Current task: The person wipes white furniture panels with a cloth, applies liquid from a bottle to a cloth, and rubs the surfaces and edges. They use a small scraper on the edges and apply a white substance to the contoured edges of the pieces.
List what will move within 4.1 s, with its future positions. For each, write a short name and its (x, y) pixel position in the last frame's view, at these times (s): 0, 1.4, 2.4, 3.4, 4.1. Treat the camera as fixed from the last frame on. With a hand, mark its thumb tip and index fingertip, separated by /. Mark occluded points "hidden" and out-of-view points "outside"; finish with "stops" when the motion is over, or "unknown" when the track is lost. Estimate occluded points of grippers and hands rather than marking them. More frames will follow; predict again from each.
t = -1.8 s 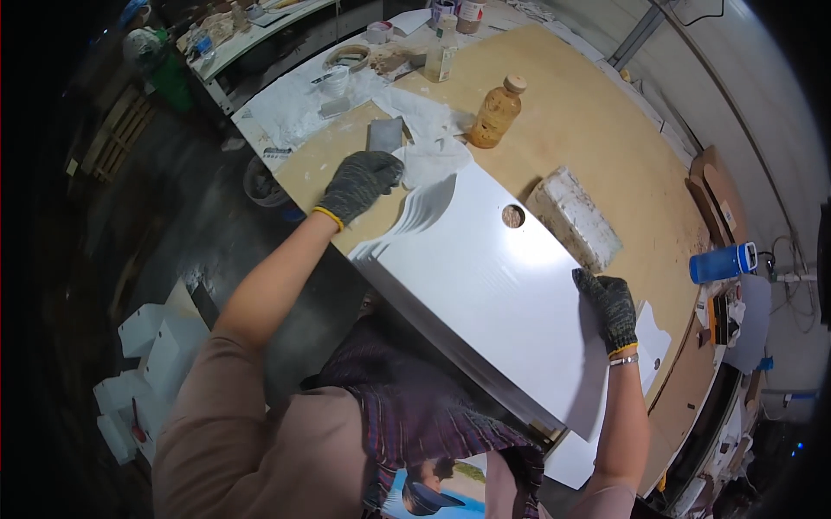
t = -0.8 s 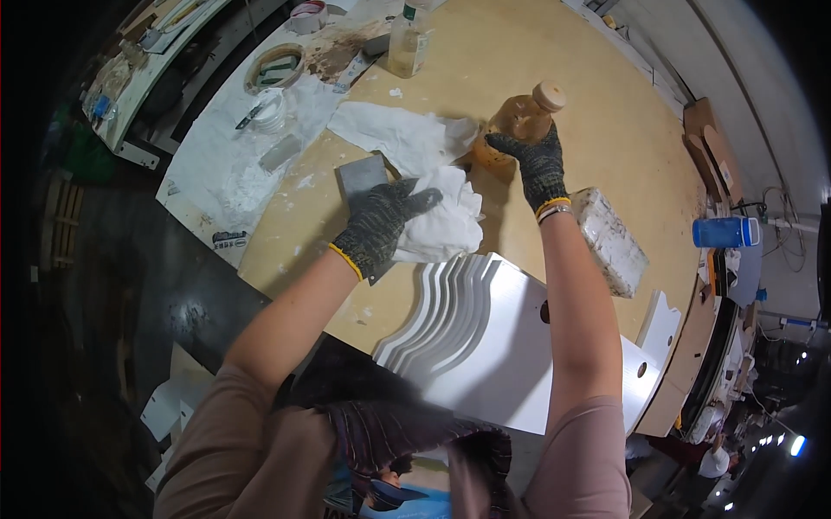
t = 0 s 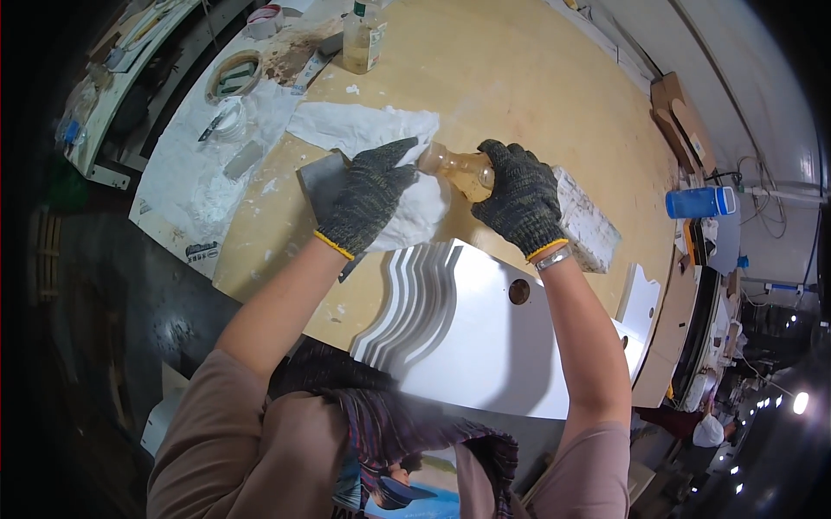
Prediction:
white contoured panel with round holes: (506, 335) (521, 351) (524, 350) (520, 369) (566, 399)
bottle of amber liquid: (465, 173) (495, 164) stops
crumpled white wiping cloth: (413, 210) (387, 224) stops
left hand: (418, 176)/(418, 146) (465, 310)/(490, 294) (401, 333)/(405, 322) (447, 357)/(439, 319) (527, 392)/(528, 351)
right hand: (484, 199)/(489, 153) (542, 270)/(539, 275) (579, 337)/(590, 321) (564, 390)/(573, 383) (587, 435)/(578, 449)

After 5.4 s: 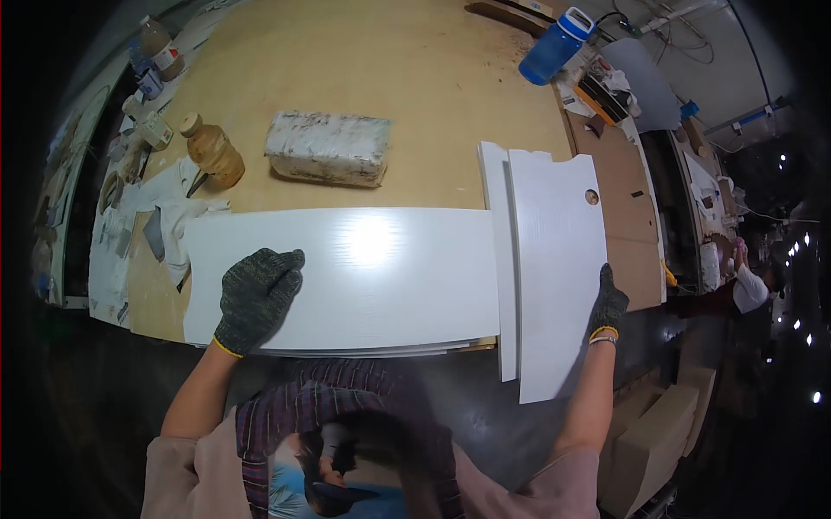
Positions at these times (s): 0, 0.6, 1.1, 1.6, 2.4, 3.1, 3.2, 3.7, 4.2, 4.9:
white contoured panel with round holes: (561, 266) (527, 250) (505, 226) stops
crumpled white wiping cloth: (178, 234) (186, 237) (208, 238) (157, 292) (225, 284) (226, 284) (226, 284) (225, 285) (198, 269) (179, 287)
left hand: (296, 276)/(300, 258) (177, 220)/(164, 207) (204, 245)/(200, 210) (159, 304)/(152, 280) (215, 315)/(200, 260) (220, 317)/(200, 260) (217, 314)/(199, 259) (219, 316)/(197, 262) (188, 275)/(184, 247) (191, 258)/(184, 251)
right hand: (610, 287)/(613, 273) (580, 253)/(575, 247) (488, 265)/(512, 254) (490, 264)/(514, 254) (489, 261)/(511, 253) (493, 264)/(512, 253) (488, 262)/(512, 252) (488, 263)/(511, 253) (492, 263)/(515, 255) (501, 262)/(521, 254)

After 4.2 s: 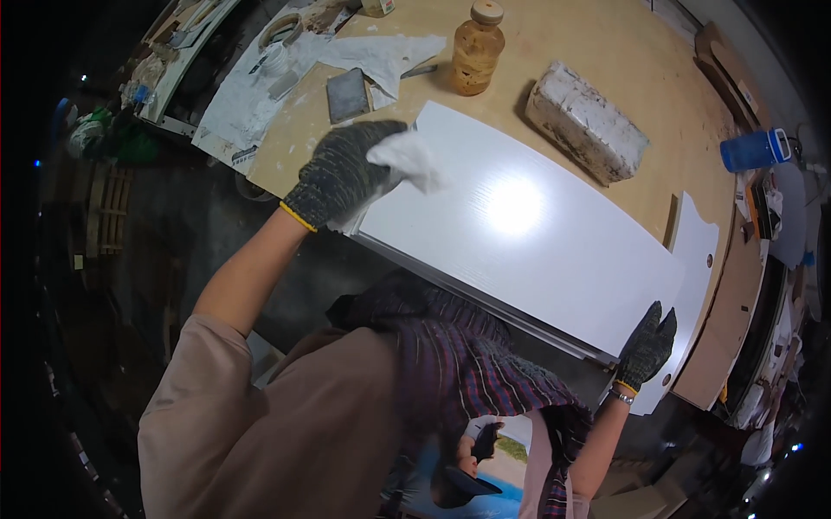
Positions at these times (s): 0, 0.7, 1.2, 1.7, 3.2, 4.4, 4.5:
crumpled white wiping cloth: (409, 160) (375, 159) stops
thin dark scraper blade: hidden hidden (302, 177) (303, 186) (499, 242) (609, 300) (604, 304)
left hand: (394, 160)/(402, 127) (375, 140)/(366, 128) (295, 195)/(309, 168) (292, 206)/(309, 179) (466, 235)/(484, 229) (576, 272)/(587, 277) (563, 281)/(579, 287)
right hand: (658, 308)/(671, 310) (661, 310)/(673, 311) (662, 311)/(675, 311) (664, 312)/(674, 312) (657, 307)/(668, 308) (636, 343)/(647, 322) (634, 344)/(648, 322)

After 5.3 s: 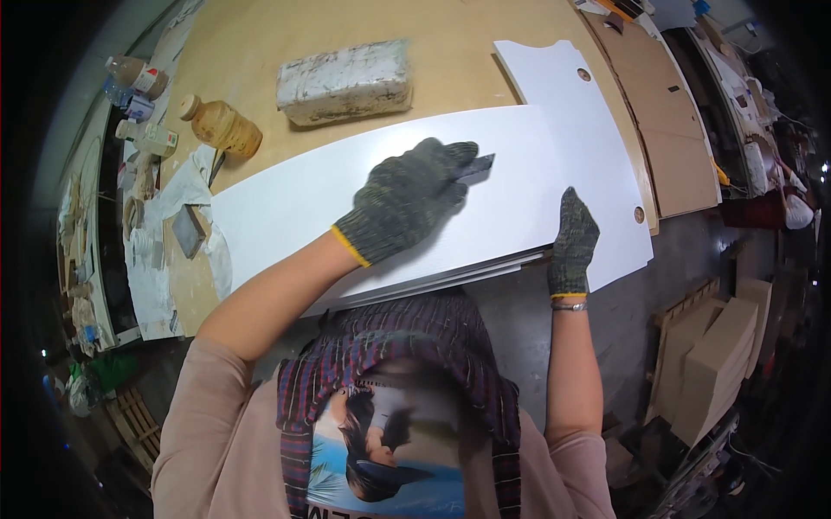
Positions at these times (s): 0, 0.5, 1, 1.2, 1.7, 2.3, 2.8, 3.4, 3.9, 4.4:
plain white contoured panel: (387, 208) (392, 204) (400, 208) (396, 204) (374, 212) (374, 212) (374, 212) (374, 212) (374, 212) (369, 229)
crumpled white wiping cloth: (218, 259) (218, 259) (218, 259) (218, 259) (218, 259) (218, 259) (218, 259) (278, 214) (387, 205) (451, 228)
thin dark scraper blade: (475, 167) (535, 160) (539, 151) (540, 148) (313, 157) (437, 268) (197, 246) (189, 271) stops
left hand: (457, 185)/(468, 153) (536, 167)/(524, 157) (479, 118)/(480, 105) (534, 154)/(519, 147) (310, 181)/(321, 154) (405, 259)/(428, 254) (198, 260)/(196, 245) (267, 233)/(244, 191) (362, 161)/(353, 128) (444, 169)/(442, 130)
right hand: (563, 220)/(565, 191) (548, 245)/(559, 219) (549, 246)/(556, 218) (551, 249)/(565, 213) (611, 227)/(600, 213) (556, 189)/(565, 174) (516, 229)/(532, 188) (538, 153)/(565, 135) (537, 155)/(560, 139) (519, 222)/(549, 189)

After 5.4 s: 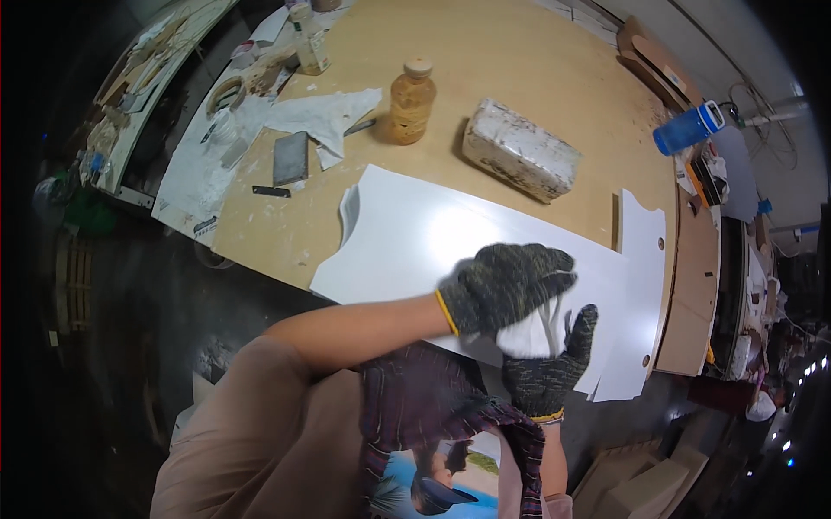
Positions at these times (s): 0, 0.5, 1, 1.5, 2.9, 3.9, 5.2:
crumpled white wiping cloth: (532, 327) (453, 220) (445, 297) (438, 303) (469, 345) (456, 299) hidden
dark knit glove with yellow cuff: hidden hidden hidden hidden (516, 390) (505, 388) (436, 312)
left hand: (553, 296)/(565, 263) (488, 206)/(490, 193) (479, 259)/(500, 243) (467, 259)/(481, 242) (504, 282)/(513, 272) (459, 268)/(477, 235) (485, 241)/(456, 238)
right hand: (584, 314)/(549, 287) (578, 328)/(544, 284) (546, 296)/(511, 247) (523, 302)/(492, 251) (559, 340)/(520, 287) (482, 401)/(484, 360) (510, 371)/(450, 415)

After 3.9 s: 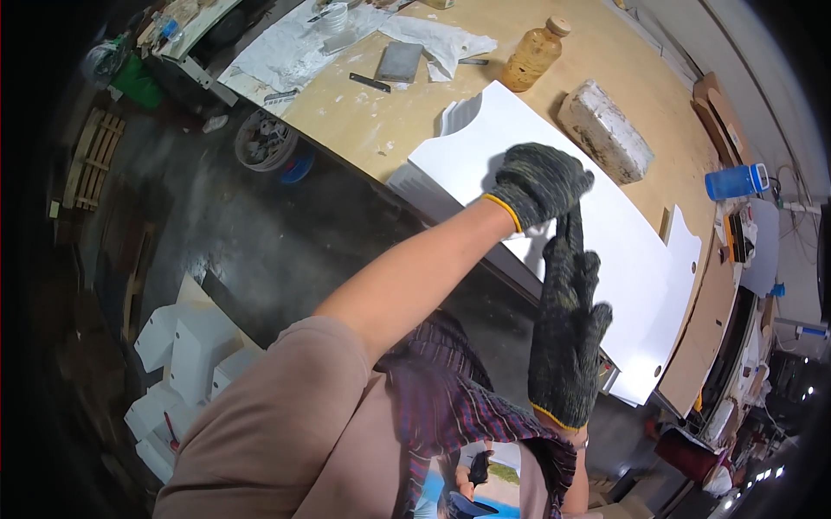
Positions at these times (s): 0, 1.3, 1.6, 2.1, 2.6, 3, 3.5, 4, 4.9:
crumpled white wiping cloth: (530, 231) hidden hidden hidden (505, 235) (517, 234) (518, 185) (544, 201) (550, 221)
dark knit glove with yellow cuff: (567, 324) (507, 238) (505, 240) (504, 240) (517, 257) (513, 252) (603, 232) (626, 188) (671, 141)
left hand: (542, 202)/(567, 177) (580, 178)/(551, 171) (576, 180)/(551, 169) (563, 182)/(554, 170) (577, 198)/(558, 190) (575, 203)/(562, 195) (561, 152)/(563, 142) (569, 164)/(573, 151) (581, 188)/(583, 173)
right hand: (556, 323)/(565, 280) (613, 273)/(559, 300) (461, 421)/(458, 399) (421, 437)/(401, 406) (477, 353)/(439, 292) (515, 274)/(562, 234) (622, 232)/(629, 205) (649, 176)/(660, 167) (675, 155)/(673, 151)

